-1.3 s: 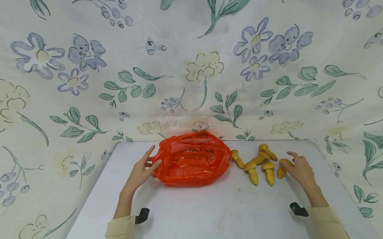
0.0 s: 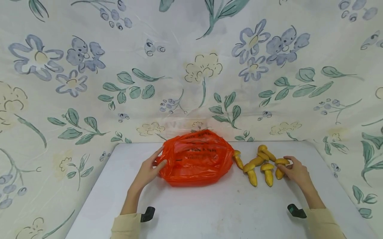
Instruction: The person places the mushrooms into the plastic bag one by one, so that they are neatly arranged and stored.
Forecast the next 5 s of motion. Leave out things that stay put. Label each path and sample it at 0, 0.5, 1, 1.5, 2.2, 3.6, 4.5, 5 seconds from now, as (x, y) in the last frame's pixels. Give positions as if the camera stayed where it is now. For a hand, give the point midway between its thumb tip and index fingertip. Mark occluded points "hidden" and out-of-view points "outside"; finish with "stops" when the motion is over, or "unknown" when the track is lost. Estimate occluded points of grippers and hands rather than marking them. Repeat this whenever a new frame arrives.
yellow mushroom: (281, 168) (282, 168) (281, 166) (281, 165) (276, 159) (257, 148) (242, 141) (234, 141)
right hand: (270, 162) (271, 161) (270, 159) (269, 157) (264, 152) (245, 141) (230, 134) (223, 134)

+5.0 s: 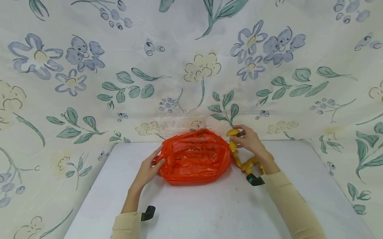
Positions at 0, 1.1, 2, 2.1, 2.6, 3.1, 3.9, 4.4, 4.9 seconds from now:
yellow mushroom: (233, 139) (216, 140) (201, 149) (199, 151) (194, 156) (189, 159) (185, 162) stops
right hand: (221, 132) (204, 134) (189, 142) (187, 144) (182, 149) (177, 153) (174, 155) stops

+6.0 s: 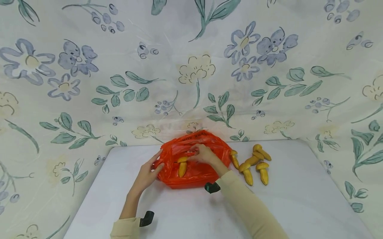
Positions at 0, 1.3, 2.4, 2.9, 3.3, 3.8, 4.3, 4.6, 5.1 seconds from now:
right hand: (180, 154) (191, 141) (211, 141) (219, 143) (226, 146) (234, 150) (241, 154) (247, 157) (252, 160)

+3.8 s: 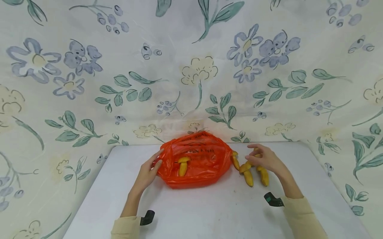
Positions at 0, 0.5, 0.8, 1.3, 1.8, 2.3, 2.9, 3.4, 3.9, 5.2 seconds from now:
right hand: (235, 151) (242, 155) (248, 157) (253, 162) (255, 164) (253, 166) (251, 169) (251, 170) (251, 170) (252, 165)

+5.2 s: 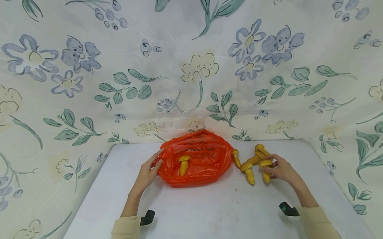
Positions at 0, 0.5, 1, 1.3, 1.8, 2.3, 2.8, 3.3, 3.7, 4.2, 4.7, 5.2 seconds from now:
yellow mushroom: (266, 171) (264, 165) (260, 160) (259, 158) (254, 154) (250, 151) (242, 147) (233, 144) (226, 144) (220, 145) (214, 147) (206, 149)
right hand: (254, 164) (251, 158) (247, 154) (245, 151) (241, 146) (236, 144) (229, 141) (220, 138) (213, 138) (207, 139) (201, 140) (194, 142)

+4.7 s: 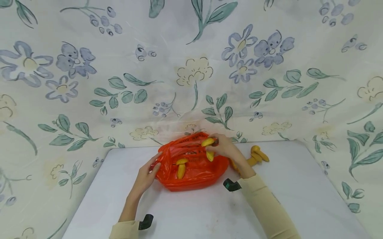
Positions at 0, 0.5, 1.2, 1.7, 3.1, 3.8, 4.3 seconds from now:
yellow mushroom: (209, 149) (202, 151) (196, 156) (193, 159) (194, 164) stops
right hand: (197, 142) (190, 145) (185, 149) (183, 153) (184, 159) stops

